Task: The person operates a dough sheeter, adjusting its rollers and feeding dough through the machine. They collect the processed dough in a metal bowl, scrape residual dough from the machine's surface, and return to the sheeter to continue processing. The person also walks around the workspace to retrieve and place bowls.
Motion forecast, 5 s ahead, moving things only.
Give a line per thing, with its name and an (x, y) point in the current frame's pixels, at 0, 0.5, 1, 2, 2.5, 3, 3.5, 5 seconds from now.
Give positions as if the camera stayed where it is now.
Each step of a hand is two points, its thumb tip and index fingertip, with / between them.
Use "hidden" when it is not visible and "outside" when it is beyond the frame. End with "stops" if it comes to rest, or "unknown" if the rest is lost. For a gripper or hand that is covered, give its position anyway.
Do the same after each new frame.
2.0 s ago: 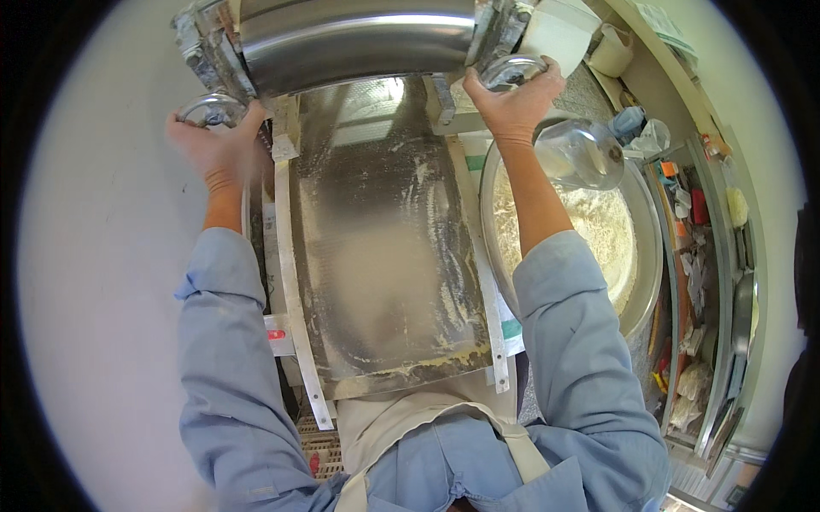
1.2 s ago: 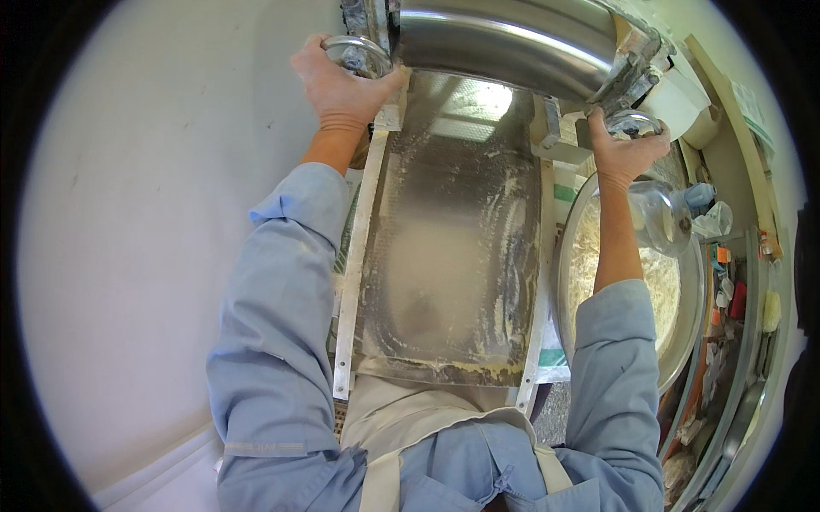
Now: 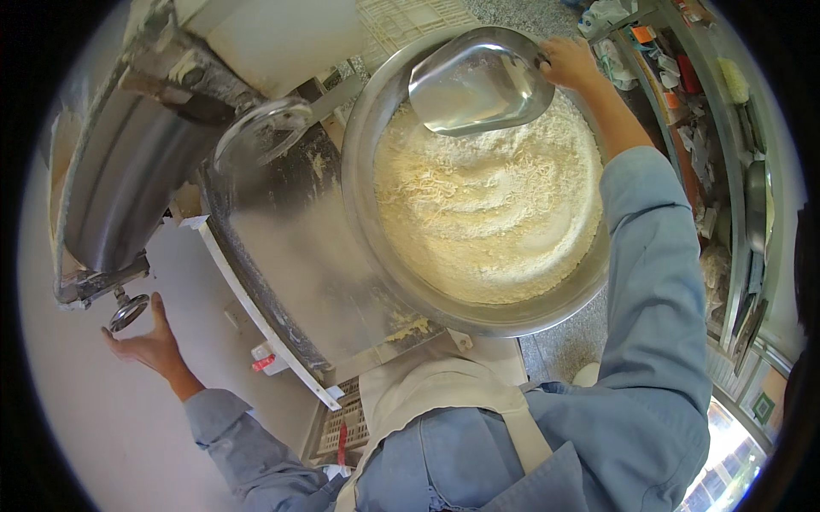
metal scoop: (480, 83) (563, 158) (593, 287) (546, 229) (568, 247) (568, 257) (520, 220) hidden
left hand: (152, 293)/(104, 325) (381, 207)/(362, 165) (433, 105)/(424, 94) (543, 164)/(505, 137) (519, 197)/(498, 165) (405, 155)/(379, 143) (431, 151)/(415, 148) (503, 190)/(492, 163)
right hand: (542, 66)/(545, 51) (618, 187)/(622, 196) (638, 317)/(632, 313) (569, 231)/(568, 234) (603, 259)/(596, 259) (608, 269)/(602, 275) (542, 220)/(544, 233) (506, 181)/(502, 157)

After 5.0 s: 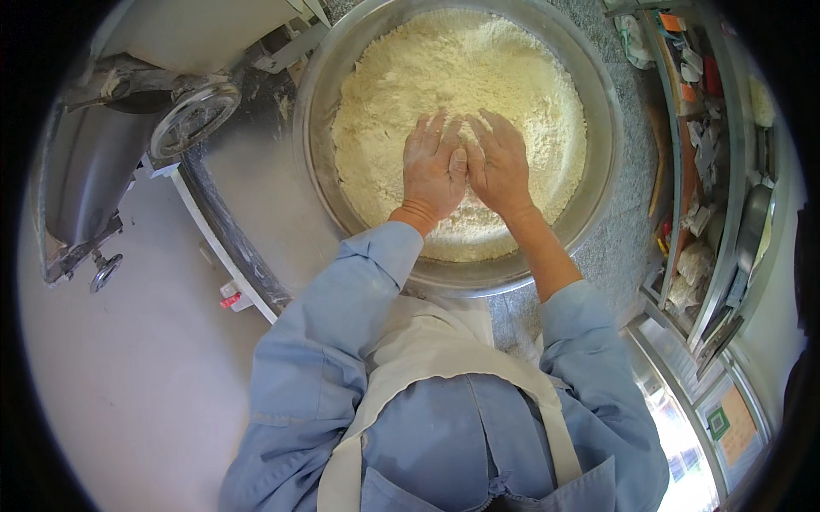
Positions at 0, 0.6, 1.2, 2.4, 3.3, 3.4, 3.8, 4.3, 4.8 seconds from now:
metal scoop: hidden (476, 187) (487, 185) (530, 178) (502, 186) (500, 188) (492, 190) (489, 186) (490, 200)
red switch lever: (231, 300) (231, 300) (227, 305) hidden (253, 291) (252, 292) (250, 291) (239, 298) (230, 327)
left hand: (462, 151)/(456, 120) (410, 162)/(401, 139) (259, 285)/(238, 285) (260, 290)/(251, 284) (261, 288)/(243, 282) (260, 288)/(242, 283) (255, 288)/(239, 287) (259, 299)/(235, 301) (240, 277)/(209, 278)
right hand: (467, 142)/(467, 116) (516, 146)/(519, 127) (541, 173)/(556, 160) (559, 176)/(565, 176) (550, 166)/(547, 186) (549, 166)/(545, 186) (543, 168)/(538, 187) (522, 166)/(522, 190) (526, 212)/(522, 234)

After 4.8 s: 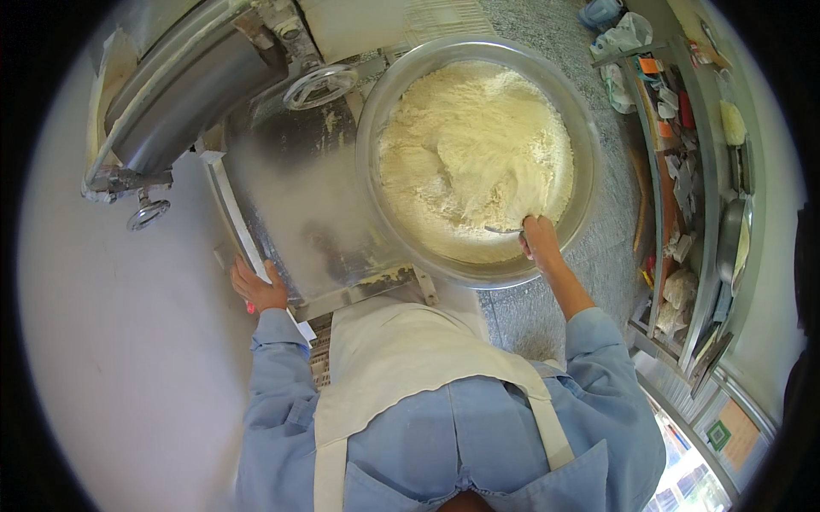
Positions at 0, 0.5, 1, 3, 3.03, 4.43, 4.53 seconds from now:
metal scoop: (500, 207) (525, 208) outside (496, 192) stops
portion of pale yellow dough: (489, 173) (503, 199) (145, 24) outside outside (167, 191) (167, 191)
left hand: (268, 263)/(237, 257) (140, 200)/(102, 206) (89, 140)/(65, 146) (90, 149)/(63, 148) (91, 149)/(63, 147) unknown
right hand: (528, 218)/(525, 238) (563, 261)/(551, 275) outside (177, 27)/(179, 2) (175, 18)/outside (242, 188)/(247, 178) (289, 172)/(294, 158)

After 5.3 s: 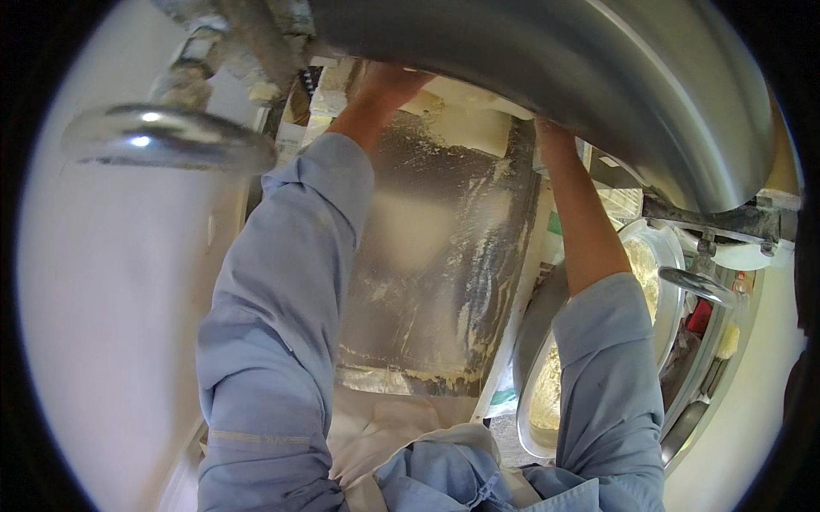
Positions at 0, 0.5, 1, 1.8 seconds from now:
portion of pale yellow dough: (461, 115) (465, 130) (442, 158) (473, 260)
left hand: (439, 72)/(420, 38) (424, 142)/(428, 127) (398, 236)/(386, 208) (444, 352)/(434, 308)
right hand: (522, 93)/(533, 84) (496, 174)/(495, 168) (479, 258)/(492, 248) outside

